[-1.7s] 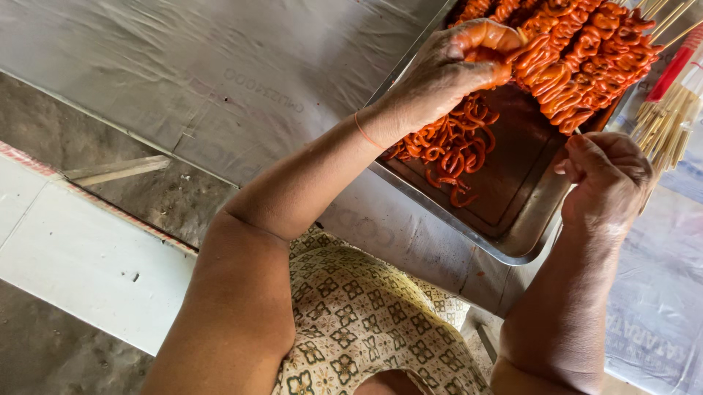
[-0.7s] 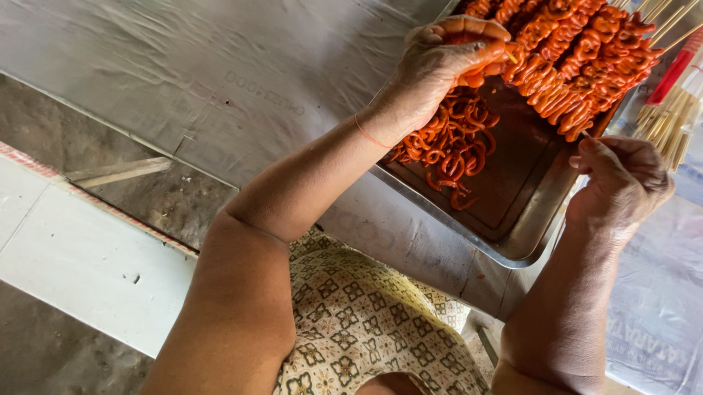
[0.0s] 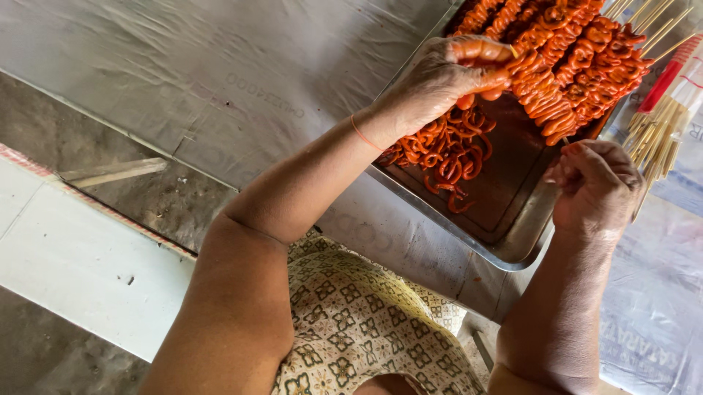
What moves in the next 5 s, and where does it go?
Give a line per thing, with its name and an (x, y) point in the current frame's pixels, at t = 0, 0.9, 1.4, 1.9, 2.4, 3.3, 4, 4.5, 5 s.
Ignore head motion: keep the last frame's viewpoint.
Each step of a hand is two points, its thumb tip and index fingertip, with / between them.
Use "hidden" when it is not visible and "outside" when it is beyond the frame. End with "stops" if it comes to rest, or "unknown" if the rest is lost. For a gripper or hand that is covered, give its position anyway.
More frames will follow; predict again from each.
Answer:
bamboo skewer full of orange intestines: (542, 99) (537, 101) (528, 97) (534, 93) (539, 96) (531, 102) (523, 100) stops
left hand: (500, 75)/(508, 62) (487, 49)/(496, 41) (491, 51)/(500, 41) (497, 49)/(508, 44) (487, 58)/(490, 52) (493, 55)/(498, 48) (504, 61)/(512, 56) (513, 77)/(519, 58) (508, 79)/(515, 67)
right hand: (580, 150)/(581, 152) (582, 153)/(595, 157) (558, 149)/(560, 149) (562, 148)/(566, 149) (578, 150)/(582, 150) (575, 155)/(586, 148) (551, 149)/(551, 147) stops

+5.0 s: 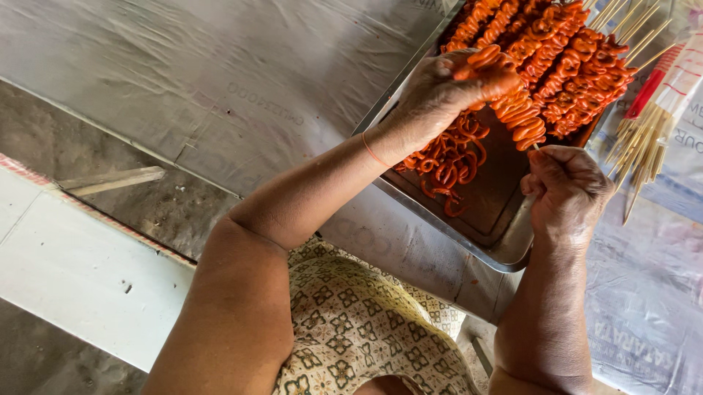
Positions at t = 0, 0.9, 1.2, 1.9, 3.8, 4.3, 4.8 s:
bamboo skewer full of orange intestines: (512, 103) (498, 99) (510, 103) (483, 182) (528, 33) (564, 52) (564, 52)
thin bamboo skewer: (636, 195) (636, 195) (636, 195) (636, 195) (636, 195) (636, 195) (649, 215)
left hand: (500, 86)/(506, 74) (521, 133)/(530, 123) (484, 110)/(487, 100) (542, 191)/(545, 186) (518, 17)/(522, 13) (515, 42)/(520, 32) (473, 97)/(484, 78)
right hand: (541, 153)/(543, 152) (532, 153)/(534, 155) (561, 163)/(564, 156) (565, 182)/(569, 183) outside outside (655, 219)/(653, 222)

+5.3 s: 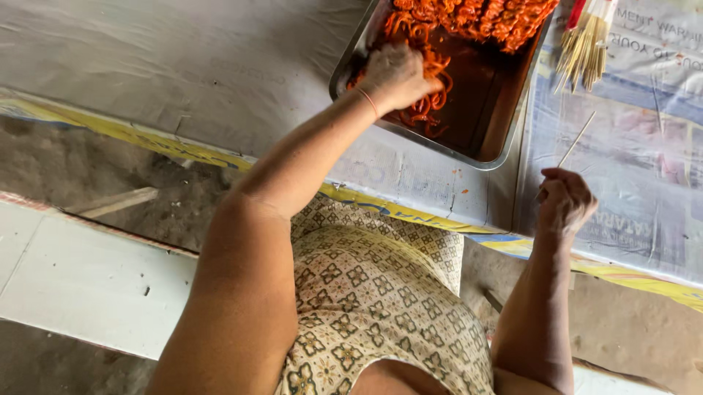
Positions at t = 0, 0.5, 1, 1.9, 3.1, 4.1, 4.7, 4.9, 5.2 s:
thin bamboo skewer: (573, 146) (604, 174) (591, 187) (538, 181) (590, 136) (401, 150) (375, 168) (363, 168) (358, 165)
orange marinated intestine strand: hidden hidden hidden hidden hidden (385, 158) (349, 144) (344, 135) (345, 137)
left hand: (439, 89)/(412, 68) (466, 69)/(453, 66) (482, 31)/(486, 17) (280, 141)/(277, 126) (307, 169)/(297, 158) (373, 146)/(369, 147) (352, 115)/(359, 106) (344, 109)/(353, 100) (344, 112)/(355, 102)
right hand: (557, 181)/(548, 170) (564, 186)/(567, 181) (570, 198)/(568, 189) (513, 189)/(513, 184) (579, 132)/(582, 114) (438, 141)/(434, 141) (414, 164)/(413, 159) (406, 165)/(404, 165) (400, 159)/(398, 157)

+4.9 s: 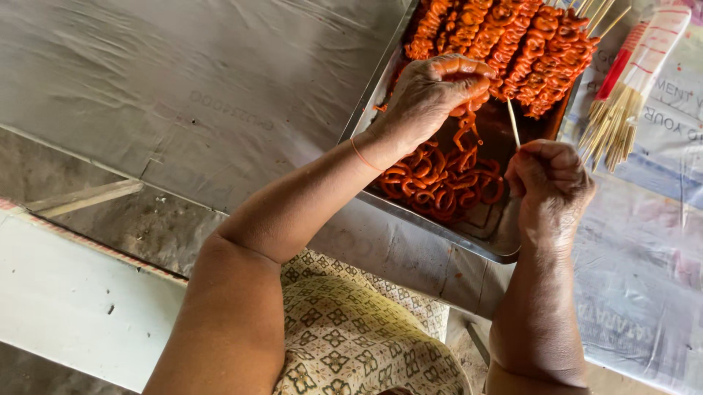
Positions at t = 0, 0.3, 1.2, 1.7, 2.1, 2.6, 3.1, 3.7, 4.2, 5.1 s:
thin bamboo skewer: (516, 136) (512, 131) (516, 135) (540, 130) (510, 137) (511, 140) (513, 141) (537, 125) (528, 132) (524, 135)
orange marinated intestine strand: (469, 110) (474, 110) (493, 109) (500, 104) (484, 108) (490, 110) (500, 111) (502, 99) (483, 95) (490, 99)
left hand: (485, 80)/(491, 76) (489, 82)/(498, 75) (499, 99)/(509, 86) (494, 107)/(501, 99) (484, 85)/(493, 79) (489, 94)/(501, 89) (494, 97)/(510, 92) (497, 107)/(503, 98) (480, 76)/(489, 67) (479, 81)/(491, 72)
right hand: (525, 154)/(526, 153) (521, 146)/(522, 143) (522, 147)/(526, 148) (542, 144)/(547, 146) (519, 150)/(526, 151) (517, 151)/(525, 149) (519, 151)/(521, 150) (542, 147)/(541, 147) (538, 151)/(542, 152) (533, 152)/(537, 149)

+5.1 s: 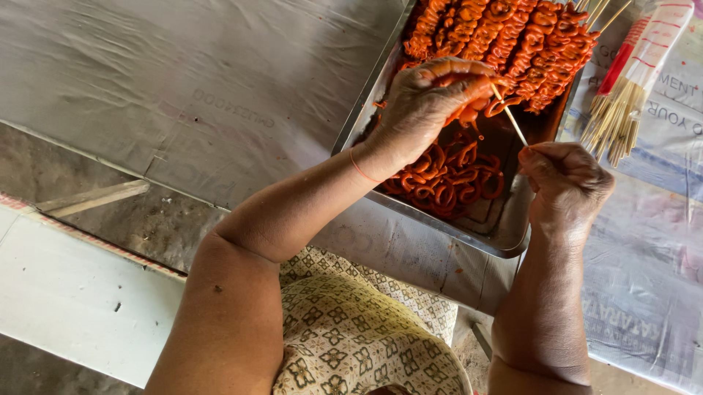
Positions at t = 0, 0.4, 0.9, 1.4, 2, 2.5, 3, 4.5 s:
thin bamboo skewer: (522, 137) (534, 131) (533, 135) (530, 135) (537, 130) (531, 136) stops
orange marinated intestine strand: (488, 101) (502, 99) (494, 90) (492, 88) (505, 93) (499, 93) (498, 95) (493, 94)
left hand: (477, 82)/(489, 74) (489, 104)/(492, 102) (470, 70)/(477, 64) (470, 73)/(477, 66) (486, 96)/(495, 94) (470, 76)/(481, 70) (469, 76)/(476, 70) (467, 73)/(475, 64)
right hand: (531, 155)/(535, 151) (545, 152)/(546, 148) (546, 158)/(552, 154) (543, 159)/(548, 155) (545, 152)/(553, 151) (538, 159)/(554, 158) (542, 159)/(556, 161) (544, 159)/(551, 156)

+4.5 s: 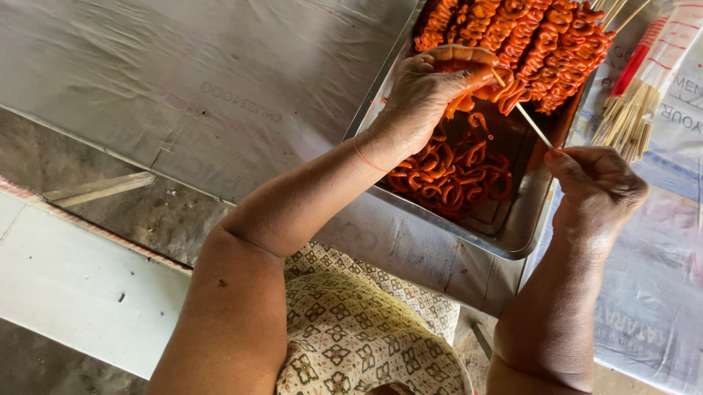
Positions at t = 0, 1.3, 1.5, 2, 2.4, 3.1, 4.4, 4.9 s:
thin bamboo skewer: (542, 135) (554, 127) (544, 134) (544, 134) (531, 133) (537, 131) (552, 127) (540, 129)
orange marinated intestine strand: (505, 93) (524, 83) (509, 94) (504, 93) (495, 89) (501, 87) (519, 77) (506, 87)
left hand: (481, 70)/(489, 61) (488, 76)/(496, 71) (483, 66)/(487, 64) (479, 62)/(483, 57) (482, 63)/(490, 65) (471, 56)/(479, 50) (483, 67)/(492, 64) (476, 61)/(482, 52)
right hand: (555, 160)/(562, 158) (561, 153)/(573, 156) (555, 161)/(570, 161) (552, 161)/(569, 165) (540, 158)/(552, 159) (546, 158)/(562, 162) (561, 153)/(565, 155) (553, 160)/(563, 158)

